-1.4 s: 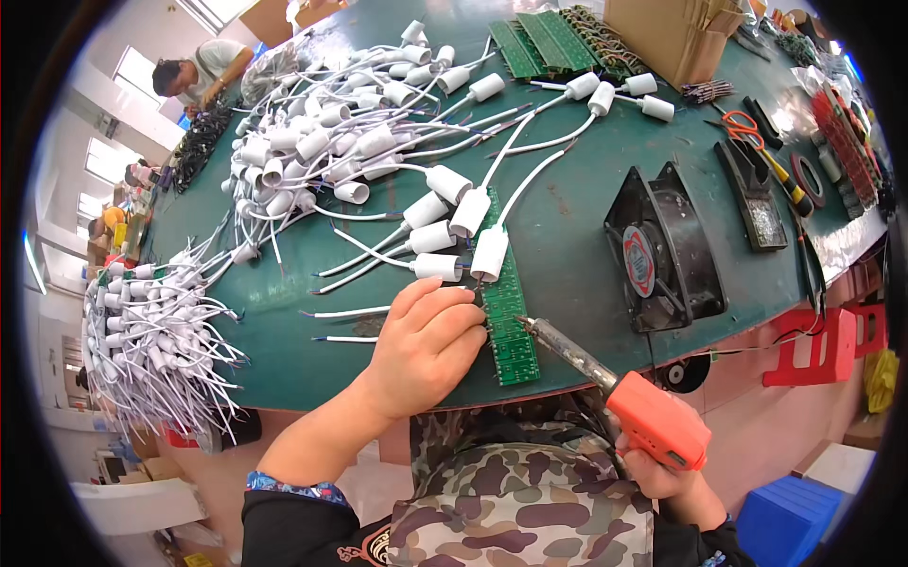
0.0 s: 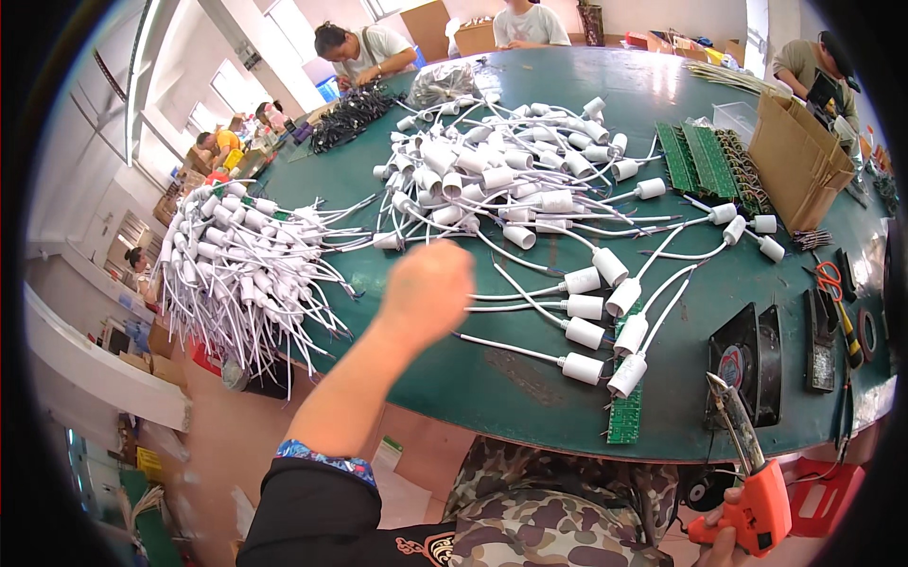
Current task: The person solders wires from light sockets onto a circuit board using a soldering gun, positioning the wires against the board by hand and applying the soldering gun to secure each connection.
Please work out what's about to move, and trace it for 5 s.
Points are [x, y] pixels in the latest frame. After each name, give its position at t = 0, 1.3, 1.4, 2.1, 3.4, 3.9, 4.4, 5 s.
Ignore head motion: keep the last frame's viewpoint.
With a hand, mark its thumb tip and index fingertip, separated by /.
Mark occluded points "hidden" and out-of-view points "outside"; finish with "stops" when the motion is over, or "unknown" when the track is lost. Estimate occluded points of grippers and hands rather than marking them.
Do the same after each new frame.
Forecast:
orange soldering gun: [758, 489] [723, 493] [722, 499] [690, 509] [671, 508] [671, 506] [671, 506] [663, 506]
white wired light socket: hidden [530, 357] [539, 368] [571, 399] stops
left hand: [462, 281]/[459, 273] [527, 367]/[544, 342] [536, 375]/[554, 350] [580, 412]/[593, 403] [578, 417]/[592, 410] [577, 417]/[594, 410] [574, 428]/[585, 419] [581, 421]/[589, 414]
right hand: [718, 513]/[730, 473] [695, 537]/[706, 502] [692, 538]/[701, 503] [660, 540]/[663, 529] [653, 536]/[658, 526] [647, 538]/[665, 516] [635, 545]/[678, 506] [630, 546]/[672, 504]

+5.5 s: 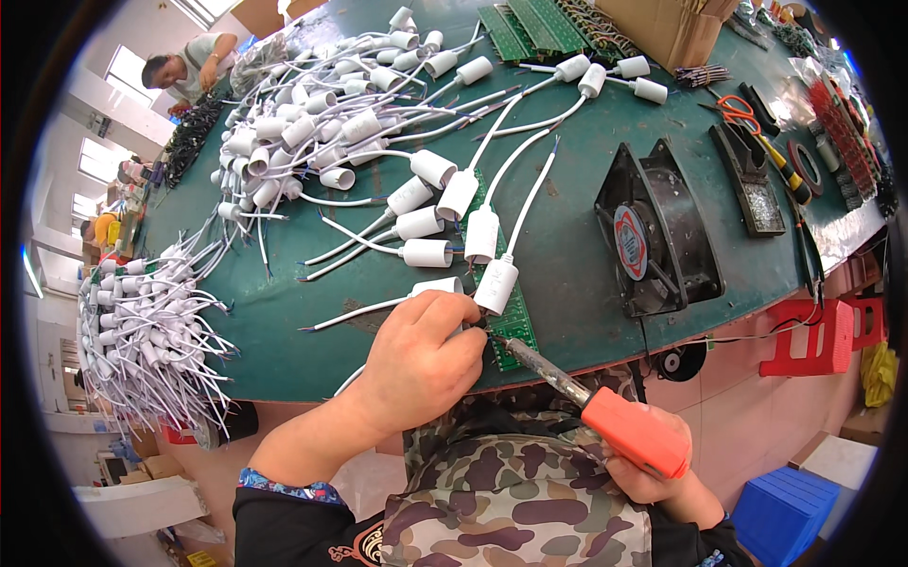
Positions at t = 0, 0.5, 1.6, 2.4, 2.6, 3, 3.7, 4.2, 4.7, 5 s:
orange soldering gun: [613, 417] [640, 413] [675, 385] [653, 419] [652, 420] [642, 420] [616, 424] [613, 427] [621, 427] [623, 426]
white wired light socket: hidden hidden [210, 205] [436, 353] [443, 356] [449, 347] [455, 353] stops
left hand: [470, 353]/[471, 345] [469, 351]/[472, 342] [216, 197]/[198, 200] [454, 359]/[447, 335] [453, 355]/[450, 343] [464, 356]/[466, 351] [466, 365]/[479, 355] stops
right hand: [595, 467]/[621, 413] [622, 462]/[623, 434] [642, 447]/[647, 395] [624, 466]/[648, 415] [624, 471]/[641, 424] [620, 473]/[626, 438] [609, 464]/[613, 442] [607, 465]/[617, 431] [602, 478]/[627, 428] [603, 478]/[630, 425]

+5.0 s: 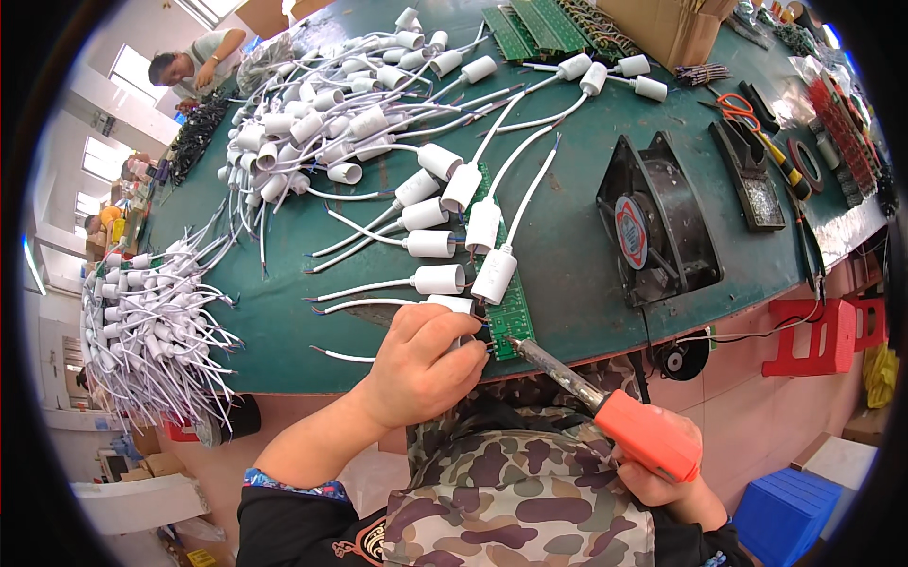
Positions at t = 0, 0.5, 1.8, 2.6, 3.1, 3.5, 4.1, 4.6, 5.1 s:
orange soldering gun: [626, 418] [624, 422] [642, 422] [806, 370] [805, 353] [804, 329] [741, 351] [823, 378] [825, 378]
green circuit board with sockets: [501, 283] [501, 283] [501, 283] [508, 257] hidden hidden [85, 300] hidden hidden
white wired light socket: [438, 279] [438, 279] [438, 279] [473, 298] hidden hidden hidden hidden hidden
white wired light socket: [460, 342] hidden hidden [479, 321] hidden hidden hidden hidden hidden
left hand: [469, 358]/[480, 349] [472, 356]/[481, 352] [474, 358]/[486, 351] [526, 265]/[539, 261] [74, 234]/[72, 203] unknown
right hand: [606, 471]/[633, 417] [605, 473]/[629, 420] [636, 457]/[633, 450] [745, 416]/[769, 341] [708, 368]/[719, 272] [614, 314]/[612, 210] [651, 364]/[660, 273] [780, 448]/[801, 377] [794, 412]/[815, 375]

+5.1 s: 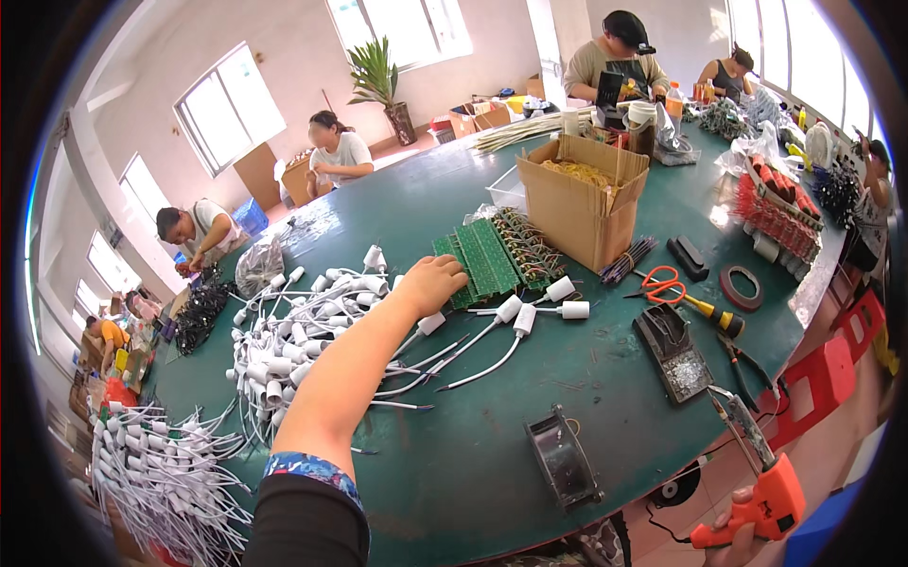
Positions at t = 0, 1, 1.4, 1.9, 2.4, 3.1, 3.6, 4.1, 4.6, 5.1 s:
orange soldering gun: [775, 482] [723, 524] [675, 553] [661, 532] [687, 529] [623, 547] [568, 536] [556, 516] [533, 505] [522, 504]
green circuit board strip: [454, 272] [462, 508] stops
white wired light socket: [335, 419] [335, 419] [335, 419] [345, 411] [399, 457] [413, 490] [404, 491] [411, 455] [418, 452] [418, 452]
left hand: [446, 290]/[460, 283] [467, 533]/[484, 519] [369, 479]/[372, 469] [348, 422]/[348, 402] [407, 461]/[393, 446] [426, 500]/[423, 476] [424, 496]/[422, 486] [428, 466]/[426, 461] stops
right hand: [741, 525]/[766, 481] outside/[716, 521] outside/[666, 540] outside/[636, 536] outside/[668, 531] outside/[601, 554] outside/[557, 537] [538, 559]/[538, 548] [524, 549]/[533, 508] [516, 546]/[523, 507]

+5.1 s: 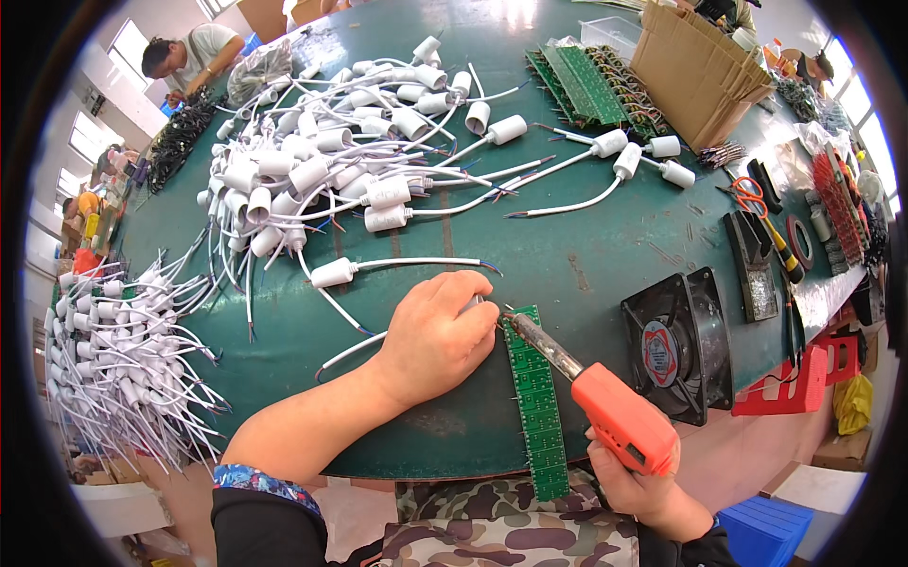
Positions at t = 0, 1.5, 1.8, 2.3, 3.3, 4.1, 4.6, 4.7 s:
orange soldering gun: [606, 397] [626, 406] [624, 405] [615, 399] [607, 399] [640, 426] [655, 437] [657, 439]
white wired light socket: [472, 303] [472, 302] [470, 302] [473, 305] [479, 310] [475, 303] [456, 324] [454, 320]
left hand: [482, 324]/[486, 315] [484, 330]/[487, 322] [485, 336]/[488, 325] [487, 325]/[491, 320] [486, 330]/[492, 324] [483, 327]/[494, 311] [429, 341]/[454, 316] [405, 324]/[425, 292]
right hand: [585, 453]/[610, 402] [597, 464]/[617, 425] [594, 465]/[621, 421] [593, 454]/[625, 406] [588, 455]/[620, 403] [619, 477]/[624, 449] [638, 490]/[641, 453] [638, 489]/[643, 451]

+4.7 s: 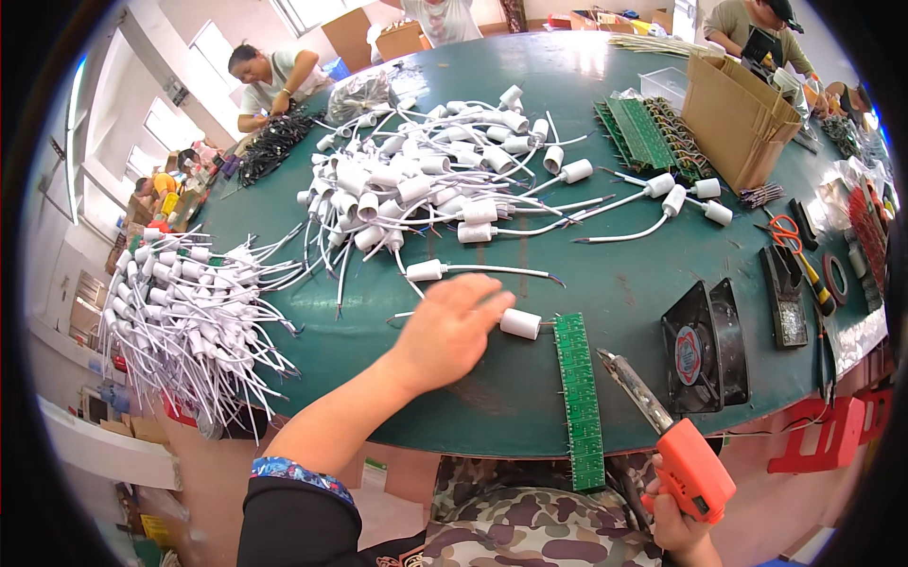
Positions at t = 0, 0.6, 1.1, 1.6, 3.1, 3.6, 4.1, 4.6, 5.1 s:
orange soldering gun: [684, 449] [679, 451] [658, 449] [653, 436] [636, 415] [654, 420] [657, 422] [645, 419] [637, 418]
white wired light socket: [424, 271] [245, 196] [522, 350] hidden hidden hidden hidden hidden hidden
left hand: [478, 320]/[499, 293] [263, 205]/[245, 182] [521, 362]/[535, 343] [526, 352]/[533, 344] [531, 351]/[541, 345] [532, 350]/[541, 344] stops
right hand: [661, 496]/[670, 461] [657, 498]/[665, 459] [630, 493]/[644, 461] [623, 485]/[654, 439] [616, 465]/[646, 411] [625, 472]/[653, 422] [629, 472]/[651, 431] [621, 470]/[652, 416] [615, 469]/[646, 417]

